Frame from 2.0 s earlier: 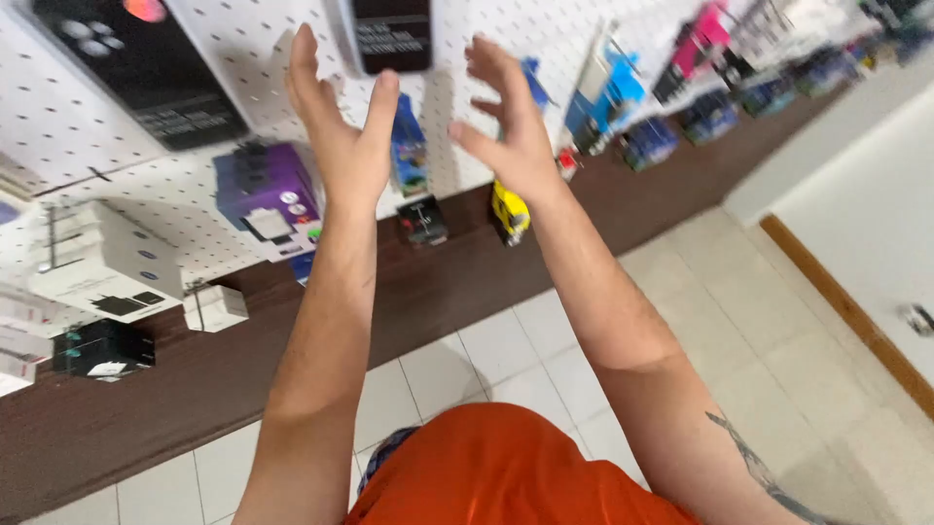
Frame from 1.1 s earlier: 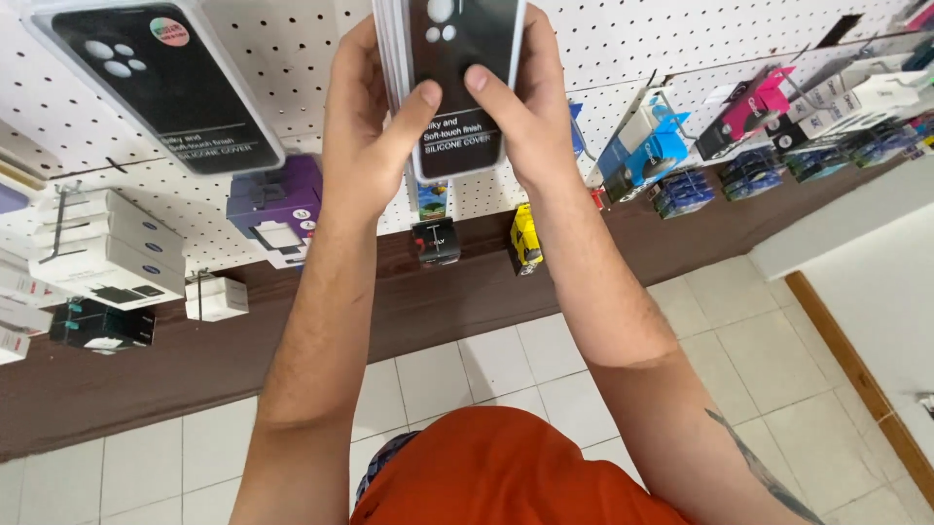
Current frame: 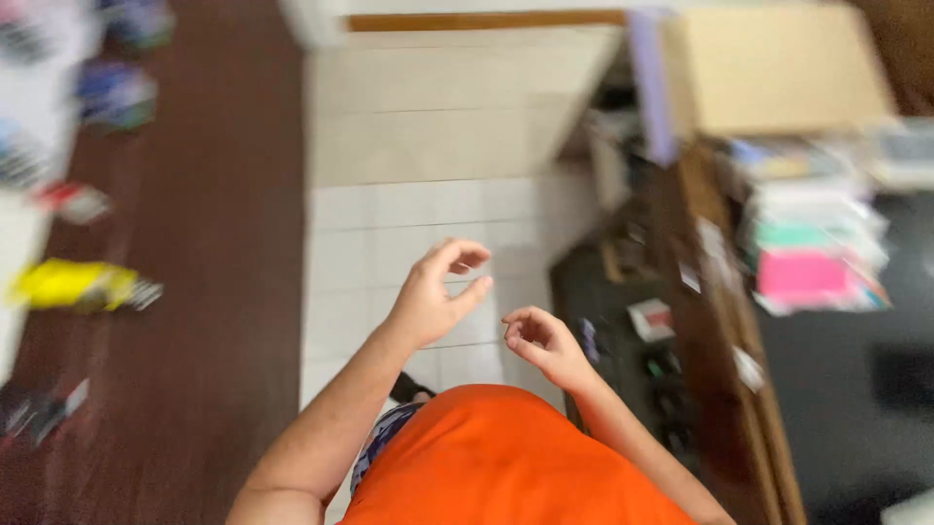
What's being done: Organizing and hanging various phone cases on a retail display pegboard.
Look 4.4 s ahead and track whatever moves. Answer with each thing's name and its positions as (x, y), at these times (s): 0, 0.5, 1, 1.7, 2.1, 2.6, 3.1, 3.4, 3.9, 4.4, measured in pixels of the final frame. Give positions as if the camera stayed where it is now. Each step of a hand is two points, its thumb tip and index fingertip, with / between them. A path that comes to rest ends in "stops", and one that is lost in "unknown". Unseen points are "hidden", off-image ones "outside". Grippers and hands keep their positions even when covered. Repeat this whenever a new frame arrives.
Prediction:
black phone case in clear bag with yellow sticker: hidden outside outside outside outside outside outside (910, 515) (928, 514) outside
stack of dark gray silicone covers in white packs: hidden outside outside (860, 461) stops
left hand: (489, 284)/(486, 254) (793, 439)/(807, 430) outside (911, 517)/(901, 467) (860, 467)/(873, 436) (849, 446)/(863, 429) (838, 445)/(852, 431) (847, 477)/(889, 459) (851, 483)/(927, 467) (908, 507)/(915, 496)
right hand: (508, 345)/(504, 325) outside/(808, 520) outside (865, 511)/outside outside outside outside outside outside outside

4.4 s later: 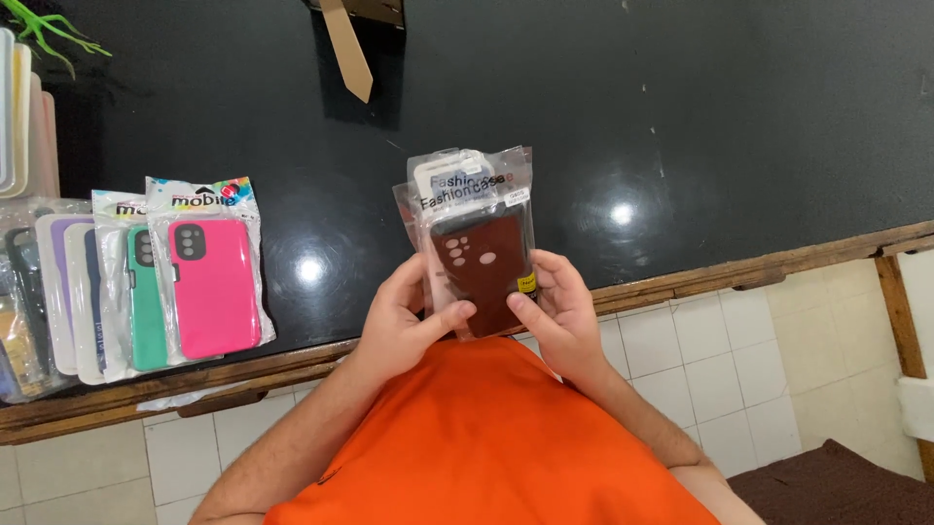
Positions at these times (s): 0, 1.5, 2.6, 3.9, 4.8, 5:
black phone case in clear bag with yellow sticker: (485, 265) (482, 246) (361, 265) stops
transparent phone case in bag with white insert: (435, 251) (523, 199) (463, 376) outside hidden hidden
left hand: (478, 304)/(467, 283) (480, 280)/(453, 224) (355, 378)/(333, 341) outside unknown
right hand: (511, 299)/(518, 256) (501, 285)/(516, 223) (475, 355)/(464, 330) outside unknown

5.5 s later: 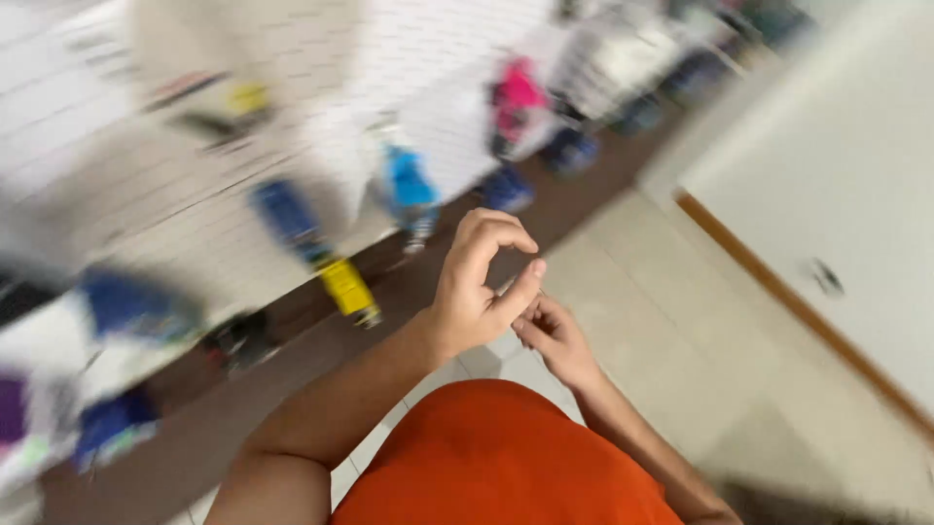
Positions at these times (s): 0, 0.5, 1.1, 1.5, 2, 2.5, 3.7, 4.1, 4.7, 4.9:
black phone case in clear bag with yellow sticker: outside outside outside outside outside outside (375, 263) (286, 169) (277, 141) (277, 141)
left hand: (540, 258)/(532, 250) outside outside outside outside outside (298, 203)/(315, 225) (220, 111)/(225, 121) (357, 289)/(357, 290) (452, 365)/(448, 362)
right hand: (515, 320)/(520, 325) outside outside outside outside outside (346, 161)/(368, 179) (290, 51)/(288, 24) (382, 224)/(389, 202) (457, 371)/(445, 359)

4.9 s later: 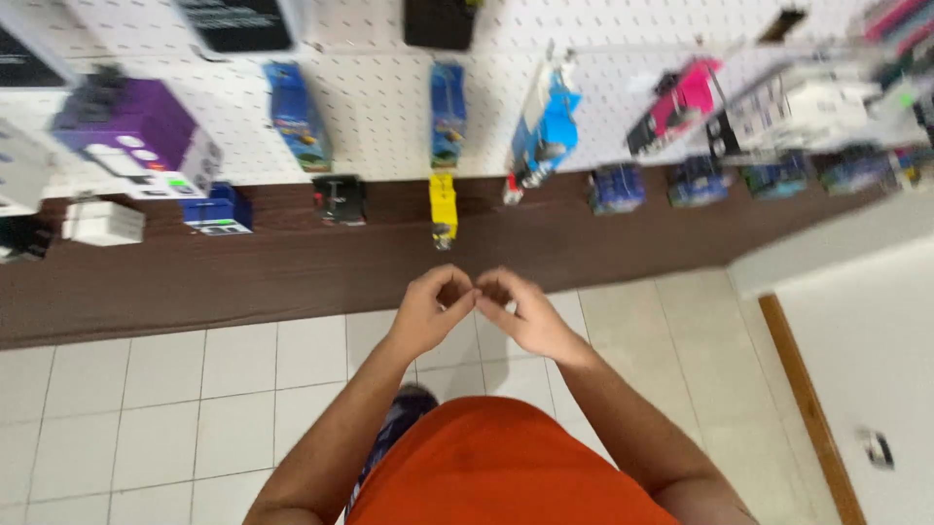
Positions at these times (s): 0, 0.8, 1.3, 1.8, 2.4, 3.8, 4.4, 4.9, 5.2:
left hand: (475, 296)/(472, 292) outside outside outside outside outside outside outside outside
right hand: (477, 302)/(471, 288) outside outside outside outside outside outside outside outside

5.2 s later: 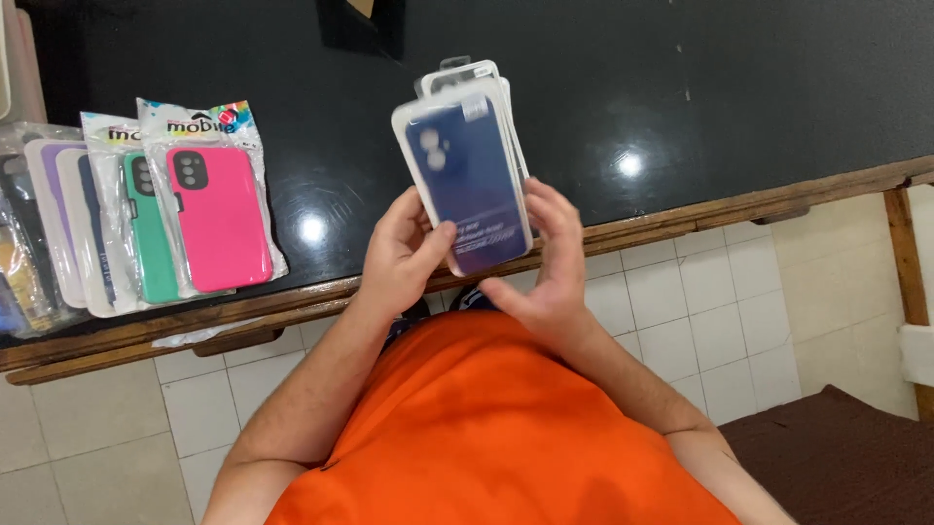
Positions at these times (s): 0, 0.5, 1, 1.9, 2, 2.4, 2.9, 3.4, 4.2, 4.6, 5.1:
blue silicone cover in white pack: (470, 182) (422, 243) (377, 249) (433, 253) (417, 257) (404, 303) (393, 437) outside outside outside outside
left hand: (450, 217)/(458, 191) (413, 211)/(442, 233) (392, 224)/(416, 267) (412, 284)/(410, 277) (397, 289)/(395, 284) (389, 339)/(405, 333) (391, 476)/(409, 469) outside outside outside outside
right hand: (476, 288)/(533, 197) (486, 325)/(471, 274) (500, 285)/(488, 273) (454, 247)/(439, 225) (436, 247)/(417, 220) (410, 288)/(389, 264) (362, 394)/(351, 387) outside outside outside outside

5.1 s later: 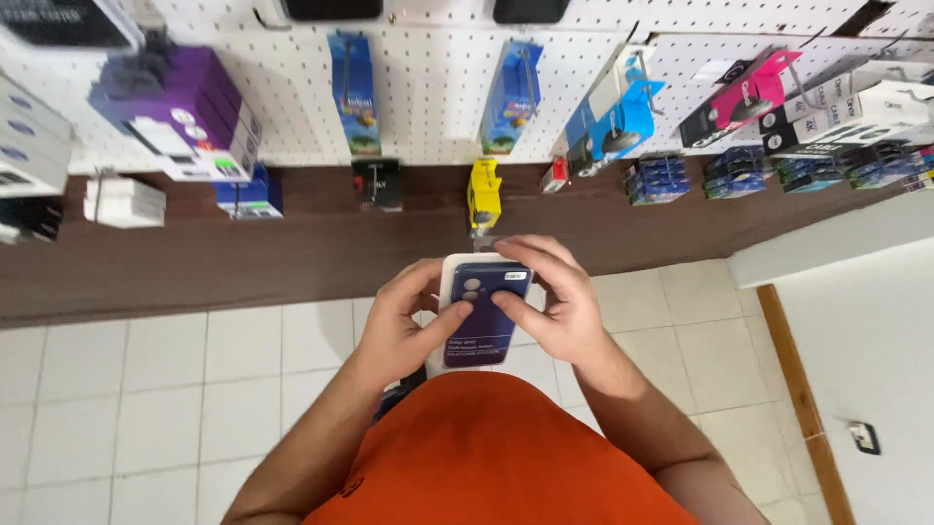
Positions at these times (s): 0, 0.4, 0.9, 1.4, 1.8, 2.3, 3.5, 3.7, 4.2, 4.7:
blue silicone cover in white pack: (483, 311) (476, 250) (492, 161) outside outside outside outside outside outside hidden
left hand: (465, 304)/(464, 268) (468, 247)/(482, 185) (487, 178)/(509, 94) outside outside outside outside (543, 67)/(535, 8) (752, 231)/(754, 226) outside
right hand: (491, 297)/(501, 248) (492, 244)/(507, 197) (521, 171)/(542, 115) outside outside outside outside (632, 18)/outside (679, 284)/(679, 277) outside

